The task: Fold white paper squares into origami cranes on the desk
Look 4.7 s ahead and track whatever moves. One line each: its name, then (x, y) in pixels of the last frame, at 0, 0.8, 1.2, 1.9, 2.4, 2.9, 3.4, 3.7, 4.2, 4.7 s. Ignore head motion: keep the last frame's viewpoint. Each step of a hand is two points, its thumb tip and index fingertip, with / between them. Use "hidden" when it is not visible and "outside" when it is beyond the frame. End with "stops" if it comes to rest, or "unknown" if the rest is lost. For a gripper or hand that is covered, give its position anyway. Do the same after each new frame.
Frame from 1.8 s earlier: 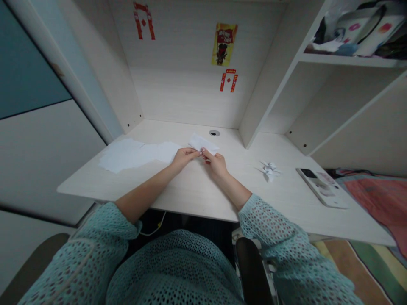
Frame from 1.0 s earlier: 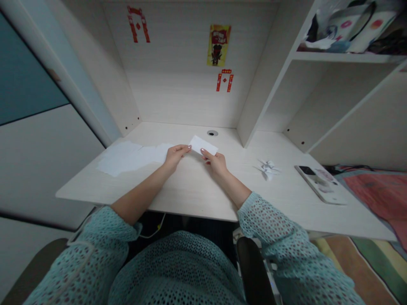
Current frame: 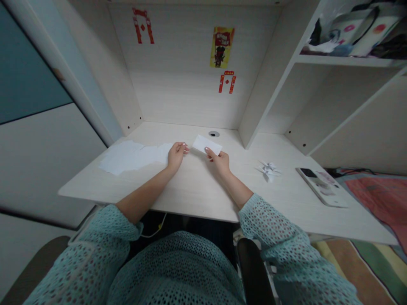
white folded origami paper square: (207, 147) (198, 153) (199, 151) (198, 150) (201, 148) (202, 151) (203, 150) (202, 150) (202, 148) (199, 153)
left hand: (187, 144)/(188, 147) (193, 149)/(193, 152) (196, 151)/(194, 151) (200, 152)/(200, 154) (195, 151)/(196, 153) (192, 152)/(192, 155) (193, 151)/(193, 148) (189, 150)/(195, 145) (185, 142)/(188, 142) (193, 152)/(195, 149)
right hand: (207, 148)/(207, 152) (204, 151)/(203, 155) (203, 154)/(203, 156) (201, 154)/(202, 157) (211, 148)/(211, 149) (211, 149)/(211, 152) (214, 148)/(213, 146) (214, 143)/(212, 145) (211, 148)/(213, 142) (209, 148)/(208, 146)

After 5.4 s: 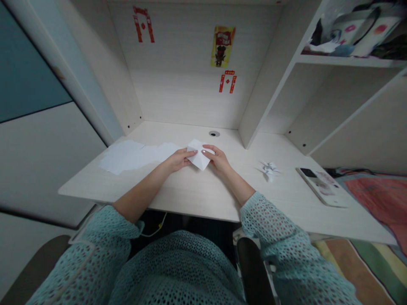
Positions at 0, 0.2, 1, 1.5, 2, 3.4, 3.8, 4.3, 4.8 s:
left hand: (197, 153)/(198, 150) (197, 153)/(198, 151) (194, 149)/(191, 143) (193, 149)/(193, 141) (195, 149)/(197, 146) (198, 152)/(201, 145) (197, 154)/(199, 149) stops
right hand: (204, 152)/(203, 147) (204, 153)/(203, 147) (202, 155)/(207, 142) (203, 152)/(215, 139) (201, 154)/(202, 149) (204, 152)/(201, 150) (204, 152)/(202, 152) (201, 155)/(201, 156) (199, 157)/(200, 156)

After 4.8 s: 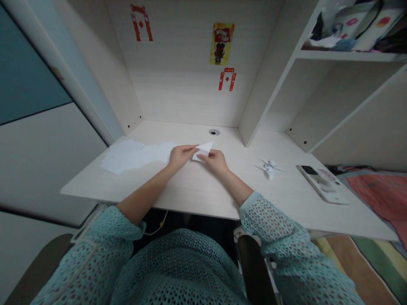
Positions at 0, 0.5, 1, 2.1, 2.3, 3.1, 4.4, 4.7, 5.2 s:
left hand: (198, 150)/(198, 146) (196, 147)/(197, 144) (195, 146)/(196, 144) (196, 150)/(196, 146) (196, 150)/(195, 146) (199, 151)/(198, 151) (200, 154)/(198, 157) stops
right hand: (199, 156)/(200, 155) (200, 153)/(207, 144) (196, 158)/(199, 145) (196, 158)/(195, 147) (196, 156)/(196, 147) (202, 151)/(203, 145) (202, 152)/(203, 156) stops

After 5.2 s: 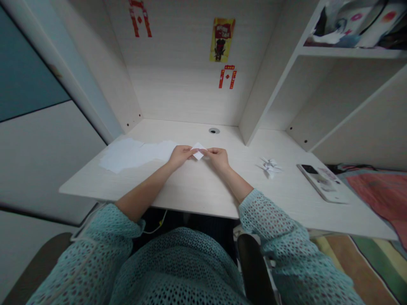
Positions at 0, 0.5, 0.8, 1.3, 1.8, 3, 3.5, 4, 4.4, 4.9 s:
left hand: (200, 150)/(197, 155) (201, 151)/(197, 156) (200, 152)/(198, 155) (198, 151)/(196, 155) (204, 158)/(202, 162) (199, 149)/(195, 157) (201, 152)/(198, 156) (200, 149)/(199, 156) (197, 145)/(200, 155) (197, 152)/(196, 158)
right hand: (202, 150)/(203, 153) (205, 149)/(204, 152) (205, 149)/(205, 152) (206, 148)/(205, 151) (209, 144)/(208, 148) (201, 152)/(204, 158) (207, 147)/(206, 153) (200, 153)/(203, 157) stops

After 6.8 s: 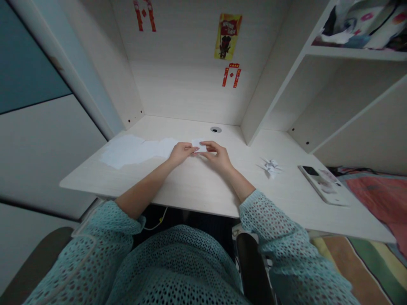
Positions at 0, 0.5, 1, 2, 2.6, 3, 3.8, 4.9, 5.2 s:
white folded origami paper square: (198, 146) (199, 146) (199, 147) (203, 144) (202, 141) stops
left hand: (200, 147)/(195, 154) (199, 148)/(195, 153) (199, 149)/(196, 153) (202, 150)/(202, 149) (200, 147)/(201, 146) (201, 148)/(201, 145) (199, 146)/(200, 143) stops

